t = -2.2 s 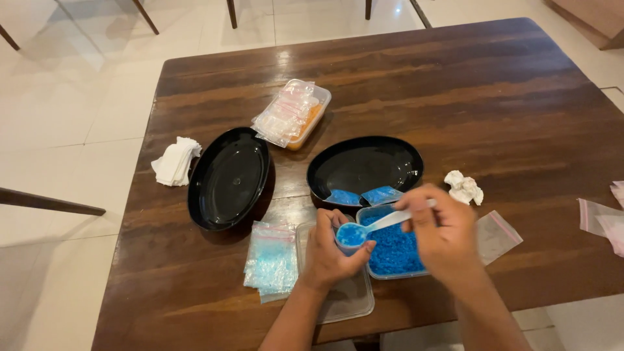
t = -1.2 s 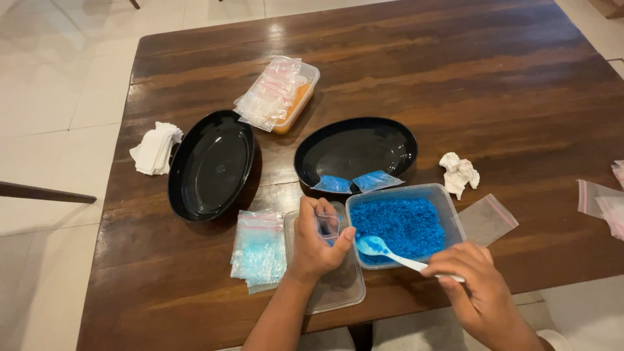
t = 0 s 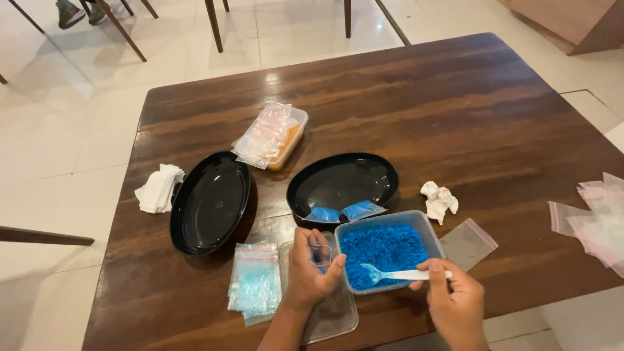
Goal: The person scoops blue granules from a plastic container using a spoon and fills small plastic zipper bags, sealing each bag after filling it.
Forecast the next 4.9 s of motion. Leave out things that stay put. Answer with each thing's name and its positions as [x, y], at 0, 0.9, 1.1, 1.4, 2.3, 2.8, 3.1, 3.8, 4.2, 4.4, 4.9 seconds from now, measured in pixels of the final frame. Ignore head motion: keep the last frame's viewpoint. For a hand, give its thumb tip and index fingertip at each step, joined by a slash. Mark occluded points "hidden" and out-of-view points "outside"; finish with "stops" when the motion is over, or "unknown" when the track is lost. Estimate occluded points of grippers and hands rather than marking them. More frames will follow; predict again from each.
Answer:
white plastic spoon: [404, 275] [409, 268] [410, 270] [409, 270] [410, 276] [411, 276] [410, 276] [417, 258] [392, 246] [385, 249] [371, 259]
left hand: [343, 255]/[319, 248] [344, 256]/[321, 249] [344, 256]/[322, 249] [344, 255]/[321, 249] [345, 255]/[321, 248] [345, 254]/[321, 248] [345, 255]/[322, 249] [347, 257]/[320, 250] [354, 261]/[324, 249] stops
right hand: [435, 263]/[418, 269] [451, 258]/[431, 265] [451, 259]/[430, 267] [452, 261]/[431, 267] [452, 266]/[432, 273] [452, 266]/[431, 272] [452, 265]/[431, 272] [465, 253]/[445, 256] [440, 239]/[419, 246] [431, 242]/[412, 248] [411, 253]/[393, 258]

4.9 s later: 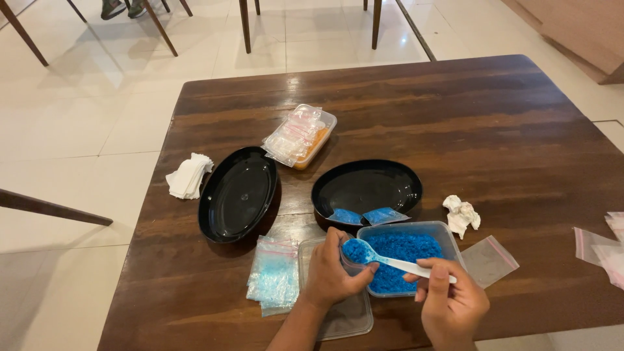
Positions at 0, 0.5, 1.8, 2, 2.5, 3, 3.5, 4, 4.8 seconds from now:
white plastic spoon: [396, 263] [389, 267] [380, 275] [377, 275] [364, 269] [366, 270] [414, 245] [440, 256] [439, 264]
small clear zipper bag: [351, 262] [351, 264] [349, 263] [349, 264] [349, 261] [350, 260] [349, 258] [331, 248] [386, 266]
left hand: [378, 264]/[348, 249] [376, 266]/[349, 249] [377, 266]/[346, 249] [377, 266]/[346, 249] [371, 269]/[344, 247] [373, 266]/[345, 248] [374, 265]/[347, 249] [354, 248]/[331, 240] [414, 284]/[378, 253]
right hand: [438, 261]/[417, 264] [426, 266]/[408, 267] [403, 277]/[391, 277] [402, 282]/[387, 278] [380, 273]/[365, 271] [374, 263]/[365, 269] [464, 232]/[445, 241] [482, 249]/[490, 238] [450, 269]/[459, 249]

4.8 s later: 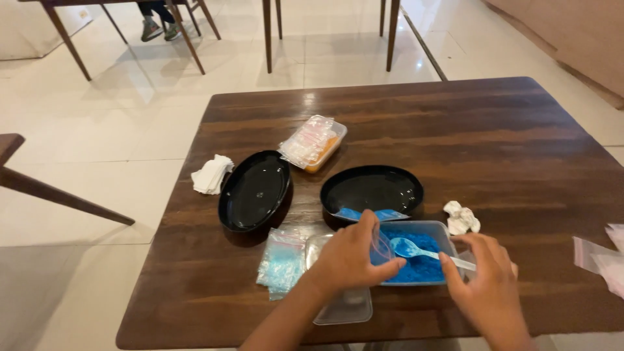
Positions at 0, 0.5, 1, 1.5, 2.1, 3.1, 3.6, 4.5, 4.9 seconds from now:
white plastic spoon: [432, 255] [435, 257] [439, 244] [432, 247] [439, 247] [432, 250] [433, 266] [439, 267] [441, 262]
small clear zipper bag: [380, 249] [384, 246] [388, 247] [389, 245] [386, 241] [385, 240] [360, 224] [326, 261] [328, 257]
left hand: [404, 264]/[374, 238] [400, 264]/[382, 240] [397, 262]/[382, 241] [394, 259]/[382, 239] [394, 255]/[380, 234] [401, 255]/[379, 229] [384, 233]/[362, 219] [350, 264]/[330, 248] [348, 258]/[333, 246]
right hand: [441, 259]/[451, 243] [448, 263]/[454, 263] [460, 256]/[456, 256] [450, 257]/[447, 254] [460, 258]/[457, 260] [452, 260]/[450, 263] [451, 264]/[452, 266] [450, 275]/[460, 253] [463, 265]/[461, 257]

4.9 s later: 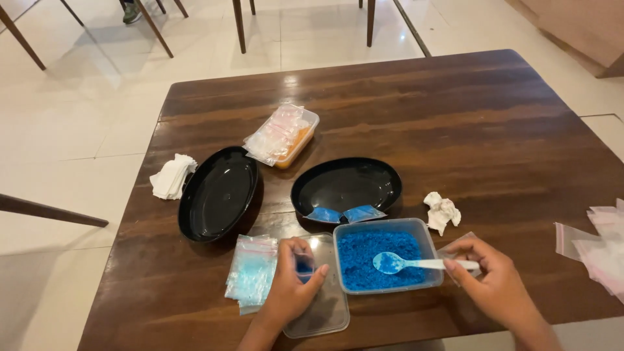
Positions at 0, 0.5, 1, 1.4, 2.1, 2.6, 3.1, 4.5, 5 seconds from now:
white plastic spoon: [424, 263] [419, 264] [415, 275] [410, 261] [399, 273] [401, 276] [408, 270] [348, 291] [333, 290]
small clear zipper bag: [303, 267] [319, 267] [314, 278] [311, 277] [324, 265] [325, 274] [324, 274] stops
left hand: [325, 267]/[308, 254] [339, 273]/[324, 258] [334, 279]/[316, 266] [331, 279]/[316, 266] [345, 272]/[328, 259] [349, 286]/[327, 267] [350, 290]/[326, 266] [352, 298]/[326, 268] [350, 297]/[325, 267]
right hand: [447, 266]/[445, 256] [457, 270]/[440, 268] [450, 281]/[435, 278] [440, 266]/[427, 266] [432, 265]/[418, 272] [435, 268]/[420, 276] [445, 262]/[428, 270] [363, 286]/[353, 296] [352, 286]/[344, 295]

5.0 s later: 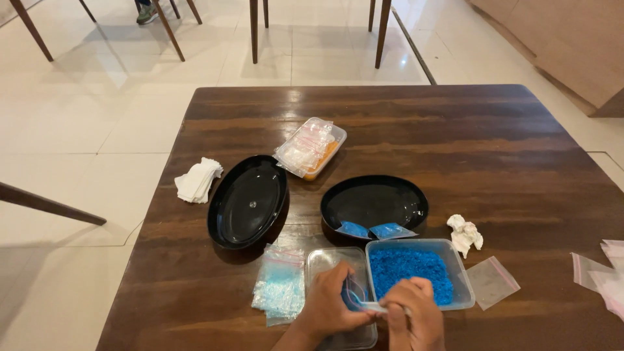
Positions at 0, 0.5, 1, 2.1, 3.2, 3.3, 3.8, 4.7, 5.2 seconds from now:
white plastic spoon: [374, 307] [382, 305] [393, 293] [464, 292] [446, 287] [438, 288] [403, 300] [420, 297] [487, 285]
small clear zipper bag: [354, 294] [353, 298] [354, 297] [354, 294] [356, 294] [357, 295] [358, 298] [360, 293] [403, 271]
left hand: [382, 315]/[354, 283] [383, 315]/[353, 285] [385, 318]/[352, 284] [379, 304]/[355, 284] [382, 308]/[356, 283] [382, 308]/[355, 284] [383, 309]/[357, 284] [386, 306]/[357, 279] [429, 295]/[392, 261]
right hand: [399, 304]/[382, 313] [402, 302]/[387, 306] [421, 284]/[407, 289] [495, 278]/[479, 287] [498, 280]/[477, 288] [488, 280]/[466, 289] [429, 300]/[412, 305] [462, 303]/[435, 298] [536, 301]/[503, 290]

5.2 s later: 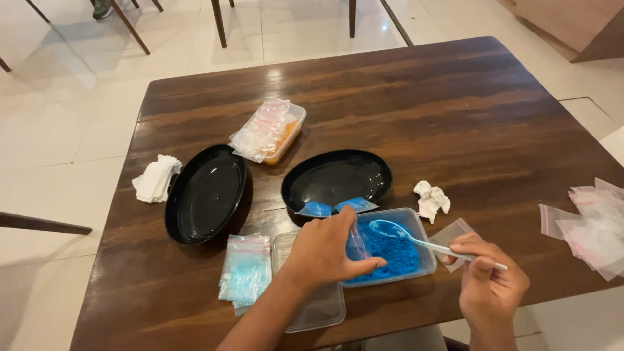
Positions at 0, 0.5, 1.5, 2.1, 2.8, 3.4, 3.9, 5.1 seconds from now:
white plastic spoon: [435, 248] [433, 255] [435, 258] [438, 255] [434, 265] [445, 252] [425, 246] [434, 255]
small clear zipper bag: [357, 244] [368, 239] [362, 235] [359, 231] [357, 227] [351, 241] [359, 243] [297, 262]
left hand: [383, 264]/[346, 235] [395, 265]/[359, 228] [386, 257]/[352, 227] [383, 272]/[345, 222] [372, 257]/[343, 218] [380, 267]/[342, 231] [387, 273]/[351, 231] [296, 253]/[305, 233]
right hand: [478, 258]/[452, 250] [483, 267]/[446, 264] [485, 267]/[452, 262] [484, 266]/[453, 262] [486, 272]/[453, 271] [498, 268]/[464, 258] [479, 259]/[445, 252] [471, 242]/[449, 250]

